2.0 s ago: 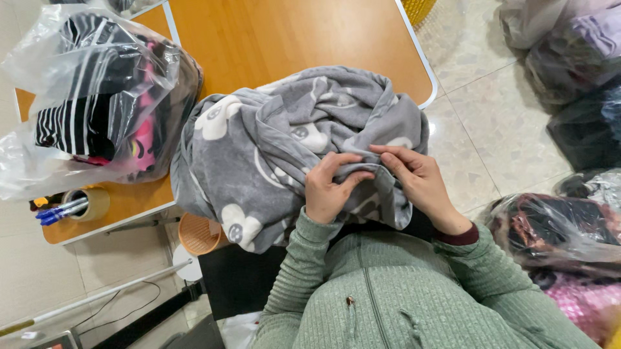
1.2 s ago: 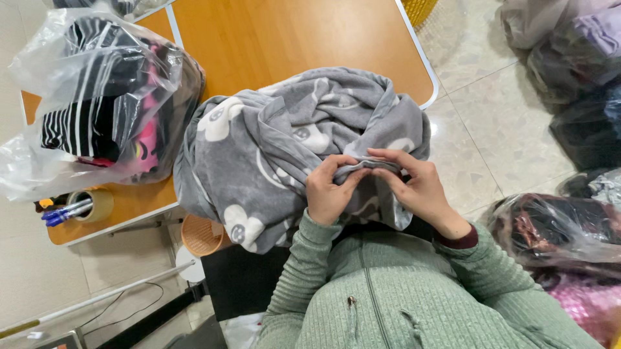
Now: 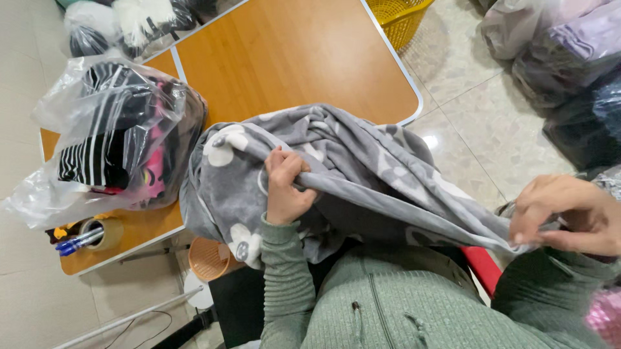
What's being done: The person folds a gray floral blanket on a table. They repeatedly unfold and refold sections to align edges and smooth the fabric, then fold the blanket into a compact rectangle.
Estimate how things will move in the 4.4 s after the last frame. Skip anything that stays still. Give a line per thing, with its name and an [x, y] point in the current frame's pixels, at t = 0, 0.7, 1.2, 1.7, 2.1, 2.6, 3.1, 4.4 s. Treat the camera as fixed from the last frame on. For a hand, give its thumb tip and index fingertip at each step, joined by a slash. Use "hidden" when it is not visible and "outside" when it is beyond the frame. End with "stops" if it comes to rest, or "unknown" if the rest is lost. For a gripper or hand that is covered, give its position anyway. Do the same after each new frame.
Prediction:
gray floral blanket: [325, 182] [337, 188] [333, 183] [311, 187] [304, 187] [299, 190] [302, 187] [304, 191]
left hand: [314, 182]/[305, 175] [365, 119]/[362, 113] [367, 137]/[369, 127] [369, 149]/[377, 140] [360, 169]/[356, 162] [338, 177]/[338, 152] [326, 172]/[325, 158] [296, 150]/[291, 144]
right hand: [544, 238]/[530, 240] [507, 244]/[472, 224] [510, 193]/[496, 175] [398, 179]/[401, 135] [417, 196]/[414, 183] [428, 245]/[437, 230] [378, 169]/[393, 173] [363, 184]/[354, 156]

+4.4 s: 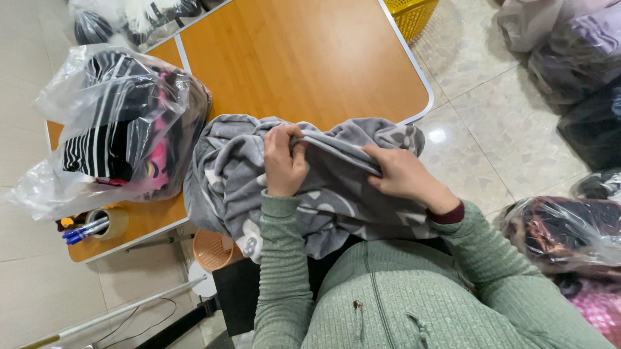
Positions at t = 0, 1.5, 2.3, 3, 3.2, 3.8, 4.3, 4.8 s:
gray floral blanket: [309, 184] [305, 161] [296, 161] [294, 165] [294, 164] [289, 169] [298, 163] [311, 122]
left hand: [301, 142]/[296, 136] [295, 92]/[279, 79] [339, 120]/[334, 114] [340, 128]/[335, 128] [336, 131]/[334, 129] [336, 142]/[323, 113] [285, 101]/[277, 84] outside
right hand: [369, 178]/[360, 149] [393, 115]/[394, 103] [352, 120]/[350, 77] [360, 137]/[345, 105] [359, 139]/[347, 107] [357, 146]/[341, 118] [384, 147]/[380, 132] [402, 119]/[403, 106]

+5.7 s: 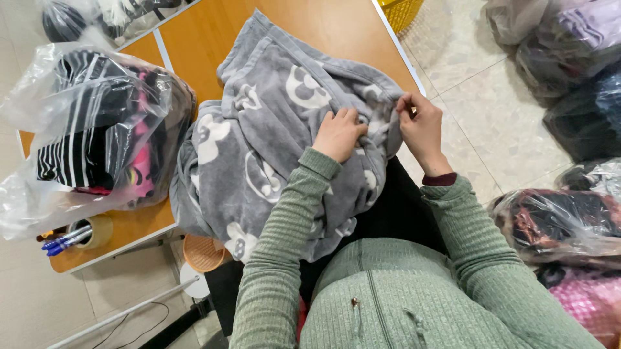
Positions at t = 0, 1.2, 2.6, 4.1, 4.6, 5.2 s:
gray floral blanket: [286, 141] [297, 138] [307, 136] [297, 144] stops
left hand: [359, 139]/[363, 131] [210, 36]/[207, 32] [304, 152]/[288, 136] [356, 128]/[347, 133] [398, 128]/[388, 127] [407, 216]/[402, 168]
right hand: [403, 108]/[401, 108] [388, 117]/[384, 103] [411, 161]/[416, 158] [426, 214]/[403, 192] [429, 232]/[431, 218] [409, 185]/[406, 146]

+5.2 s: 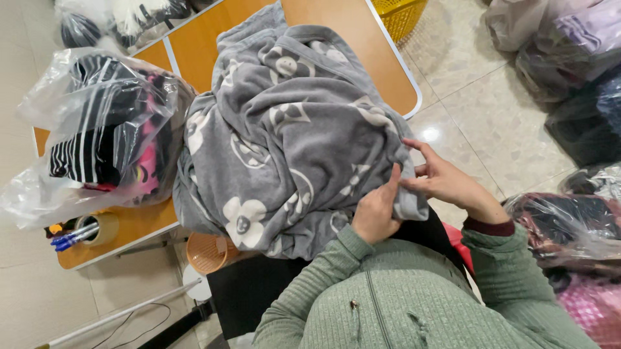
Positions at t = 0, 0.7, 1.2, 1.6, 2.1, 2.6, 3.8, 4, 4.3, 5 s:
gray floral blanket: [296, 143] [291, 152] [287, 154] [288, 154] [297, 149] [301, 148] [297, 168] [298, 167] [315, 162] [291, 165]
left hand: [404, 213]/[398, 165] [376, 252]/[395, 237] [380, 259]/[400, 243] [380, 261]/[402, 246] [354, 246]/[363, 234] [300, 255]/[303, 238] [198, 281]/[209, 274] [202, 255]/[210, 236] [207, 235]/[213, 221] [238, 209]/[238, 202]
right hand: [406, 182]/[402, 144] [336, 114]/[348, 102] [349, 93]/[362, 77] [328, 49]/[335, 48] [392, 57]/[399, 62] [431, 95]/[425, 96] [436, 81]/[427, 79] [412, 99]/[407, 106] [478, 83]/[493, 74] [325, 158]/[329, 150]

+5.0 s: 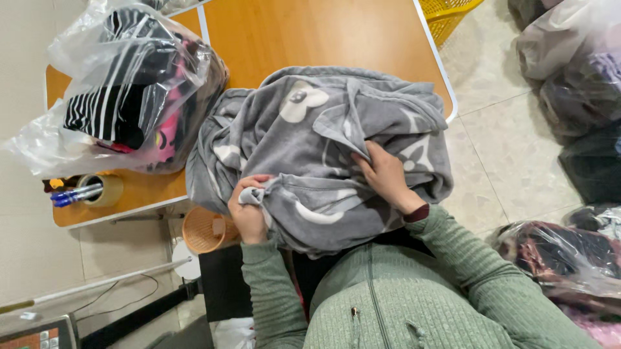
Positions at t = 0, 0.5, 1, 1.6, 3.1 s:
gray floral blanket: [320, 155] [311, 157] [315, 159] [331, 161] [350, 156]
left hand: [259, 191]/[261, 184] [341, 165]/[329, 168] [328, 180]/[324, 174] [322, 193]/[317, 188] [175, 212]/[190, 199]
right hand: [355, 154]/[361, 147] [356, 196]/[362, 184] [358, 136]/[353, 116] [546, 95]/[542, 75] [611, 65]/[603, 60]

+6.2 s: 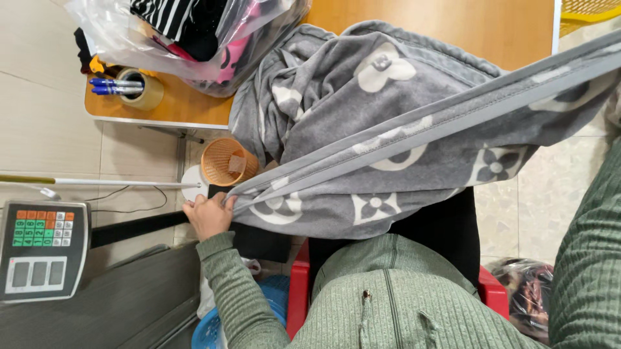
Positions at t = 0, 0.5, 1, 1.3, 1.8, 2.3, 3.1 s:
left hand: [231, 196]/[221, 192] [215, 211]/[215, 204] [255, 161]/[266, 134] [310, 122]/[315, 107] [324, 131]/[329, 130] [284, 141]/[287, 136] [197, 161]/[189, 153]

